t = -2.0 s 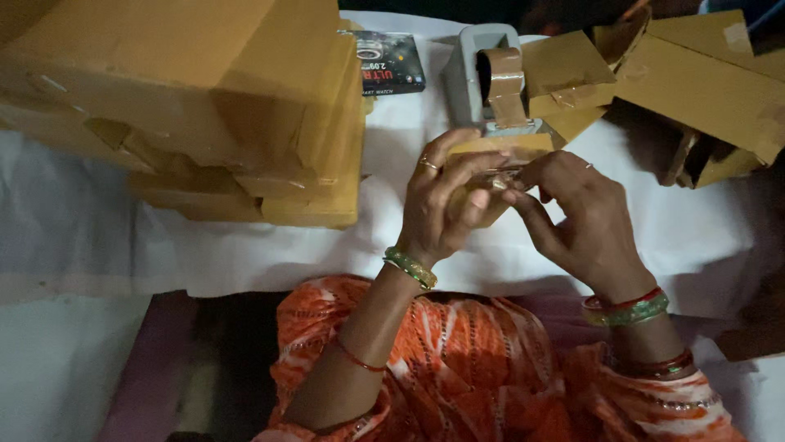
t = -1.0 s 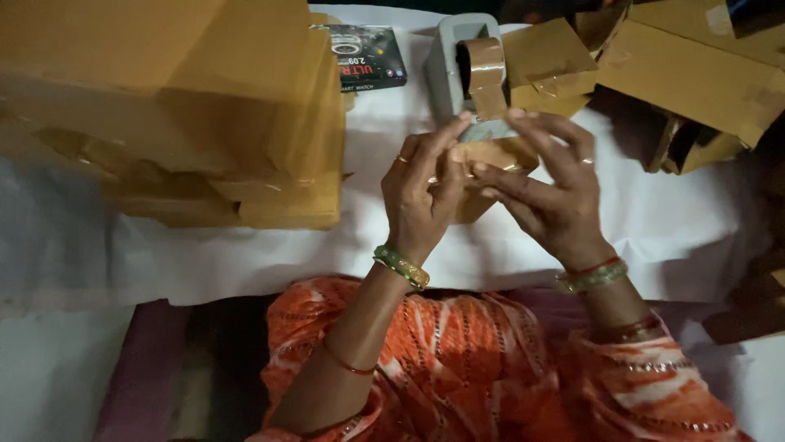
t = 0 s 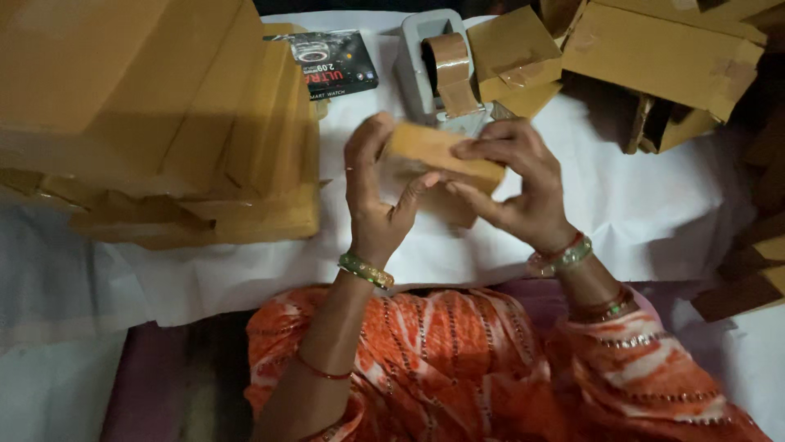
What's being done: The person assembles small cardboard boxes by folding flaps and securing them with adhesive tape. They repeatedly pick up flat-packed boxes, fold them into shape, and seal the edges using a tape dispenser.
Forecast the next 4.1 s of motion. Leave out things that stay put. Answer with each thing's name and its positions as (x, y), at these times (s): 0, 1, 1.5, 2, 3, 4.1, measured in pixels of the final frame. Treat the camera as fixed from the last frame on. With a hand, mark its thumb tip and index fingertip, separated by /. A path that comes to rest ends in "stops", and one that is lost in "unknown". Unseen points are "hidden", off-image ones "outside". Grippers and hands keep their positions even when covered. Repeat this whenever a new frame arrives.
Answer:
small brown cardboard box: (443, 166) (458, 189) (462, 195) (460, 196) (455, 168) (458, 203)
left hand: (425, 172)/(386, 128) (414, 209)/(389, 176) (408, 182)/(396, 177) (414, 197)/(401, 183) (387, 182)/(373, 156) (420, 184)/(387, 203)
right hand: (454, 187)/(464, 148) (514, 173)/(520, 159) (514, 160)/(522, 174) (511, 184)/(513, 176) (528, 186)/(536, 166) (507, 172)/(519, 181)

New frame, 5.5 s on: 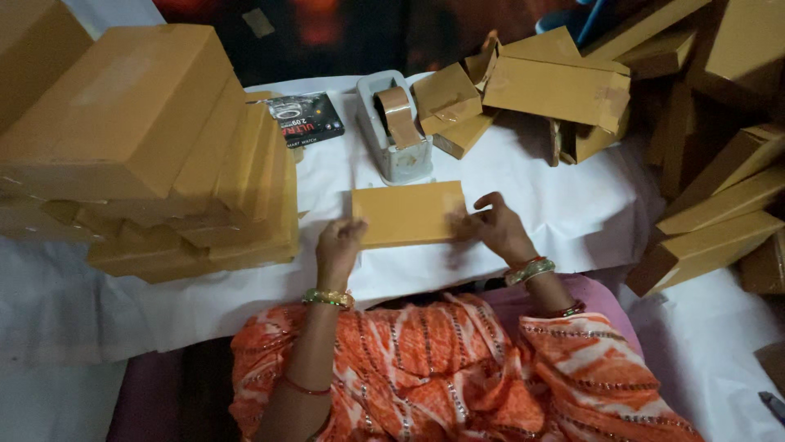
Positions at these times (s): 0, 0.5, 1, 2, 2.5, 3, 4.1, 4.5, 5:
small brown cardboard box: (408, 214) (402, 207) (405, 213) (406, 213) (436, 205) hidden hidden hidden hidden
small brown cardboard box: (556, 88) (556, 88) (556, 88) (556, 88) (556, 88) (556, 88) (535, 123) (407, 206) (390, 190)
left hand: (362, 221)/(357, 224) (357, 216)/(347, 212) (355, 206)/(345, 230) (355, 214)/(346, 201) (350, 205)/(349, 199) (365, 203)/(367, 196) (379, 195)/(381, 193) (364, 187)/(387, 177) (357, 184)/(372, 168)
right hand: (469, 212)/(479, 203) (452, 217)/(458, 195) (454, 189)/(468, 208) (452, 193)/(462, 187) (496, 178)/(503, 173) (697, 74)/(675, 75) (553, 163)/(539, 161) (430, 198)/(431, 193) (376, 226)/(410, 169)

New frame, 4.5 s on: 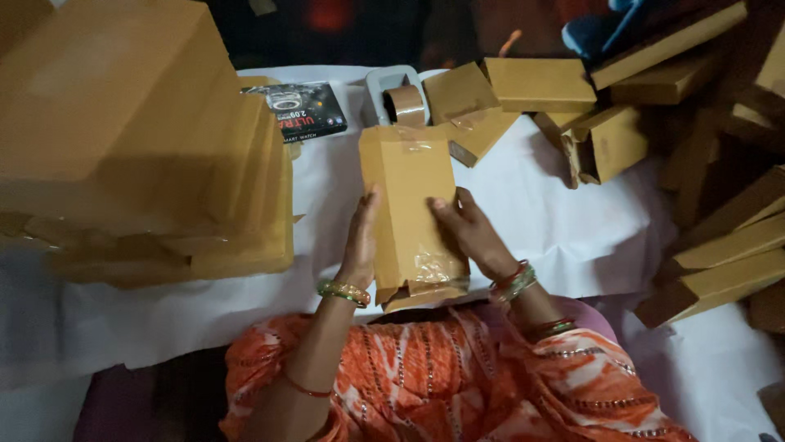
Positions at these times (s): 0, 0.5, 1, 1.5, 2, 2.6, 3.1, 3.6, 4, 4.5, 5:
small brown cardboard box: (413, 211) (398, 194) (367, 243) (373, 212) (365, 207) (364, 183) (394, 200) (381, 194) (385, 195) (397, 210) (407, 208)
left hand: (370, 190)/(393, 179) (364, 187)/(378, 170) (351, 183)/(341, 159) (393, 204)/(355, 166) (384, 199)/(352, 157) (342, 179)/(307, 154) (390, 191)/(353, 160) (368, 177)/(350, 174) (423, 214)/(339, 148) (376, 191)/(384, 168) (398, 176)/(353, 131)
right hand: (437, 204)/(437, 198) (383, 232)/(418, 172) (378, 276)/(372, 207) (383, 276)/(388, 190) (387, 290)/(386, 190) (384, 232)/(422, 163) (410, 202)/(435, 159) (415, 197)/(429, 169) (418, 219)/(412, 188) (408, 197)/(440, 134) (422, 184)/(460, 128)

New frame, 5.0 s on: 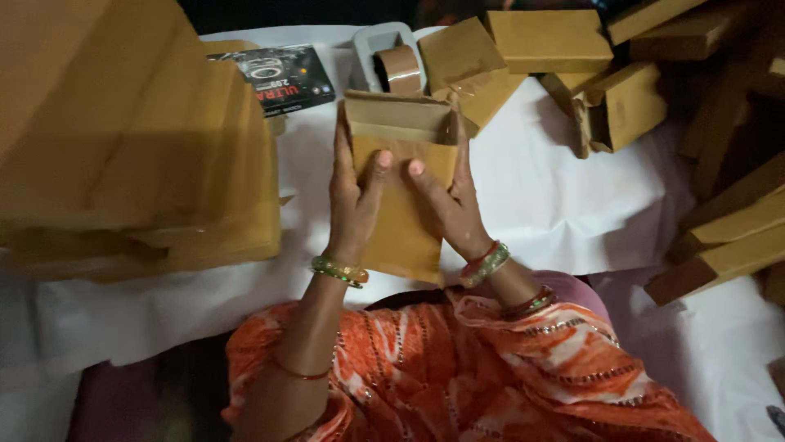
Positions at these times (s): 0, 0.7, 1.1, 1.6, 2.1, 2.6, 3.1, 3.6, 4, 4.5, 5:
small brown cardboard box: (400, 190) (410, 199) (404, 201) (401, 206) (398, 208) (400, 212) (399, 223) (398, 226) (401, 221) (401, 224) (392, 227)
left hand: (390, 156)/(341, 107) (389, 159)/(361, 116) (390, 159)/(373, 133) (382, 159)/(376, 153) (385, 161)/(369, 140) (388, 165)/(365, 118) (379, 163)/(362, 132) (379, 163)/(360, 132) (405, 179)/(364, 149) (409, 185)/(376, 170) (376, 163)/(357, 155)
right hand: (416, 165)/(457, 102) (441, 143)/(463, 110) (446, 153)/(467, 104) (429, 155)/(425, 148) (454, 139)/(458, 118) (441, 142)/(434, 128) (425, 150)/(423, 142) (410, 163)/(416, 147) (417, 155)/(423, 141) (416, 162)/(417, 148) (385, 196)/(411, 122)

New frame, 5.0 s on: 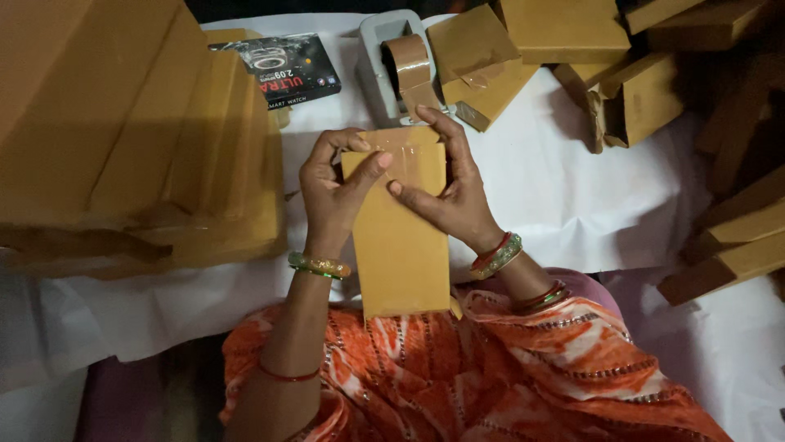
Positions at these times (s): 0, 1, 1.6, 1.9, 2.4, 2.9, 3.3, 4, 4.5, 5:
small brown cardboard box: (400, 221) (396, 231) (402, 229) (405, 238) (399, 245) (391, 166) (396, 164) (403, 177) (396, 172) (399, 171)
left hand: (385, 156)/(365, 147) (384, 163)/(370, 147) (392, 168)/(378, 150) (389, 167)/(378, 154) (355, 173)/(364, 187) (343, 152)/(316, 128) (359, 150)/(330, 115) (359, 160)/(334, 143) (356, 169)/(346, 155) (353, 165)/(357, 156)
right hand: (393, 190)/(421, 113) (395, 186)/(423, 155) (397, 187)/(409, 146) (405, 180)/(412, 148) (426, 232)/(412, 175) (404, 191)/(422, 127) (404, 175)/(466, 92) (465, 130)/(475, 126) (462, 138)/(434, 119) (446, 148)/(471, 134)

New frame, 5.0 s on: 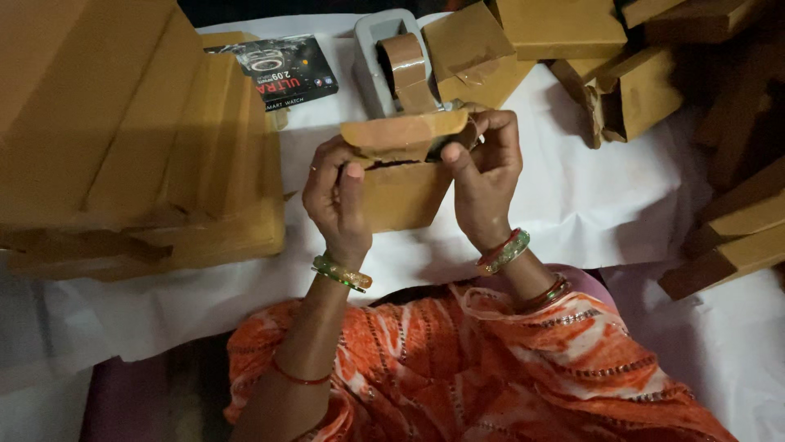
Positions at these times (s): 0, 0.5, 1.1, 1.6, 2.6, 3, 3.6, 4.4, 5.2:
small brown cardboard box: (401, 169) (398, 170) (402, 180) (406, 181) (404, 182) (413, 172) (412, 210) (439, 186) (435, 202)
left hand: (355, 164)/(359, 156) (367, 161)/(360, 131) (379, 163)/(339, 135) (378, 171)/(388, 143) (408, 182)/(382, 170) (411, 185)/(351, 129) (380, 217)/(354, 206) (381, 211)/(364, 185) (369, 204)/(364, 194)
right hand: (448, 146)/(472, 131) (450, 147)/(434, 144) (473, 160)/(448, 135) (455, 141)/(440, 129) (426, 193)/(432, 165) (442, 169)/(455, 149) (476, 193)/(480, 173) (508, 183)/(518, 172) (514, 214)/(504, 183)

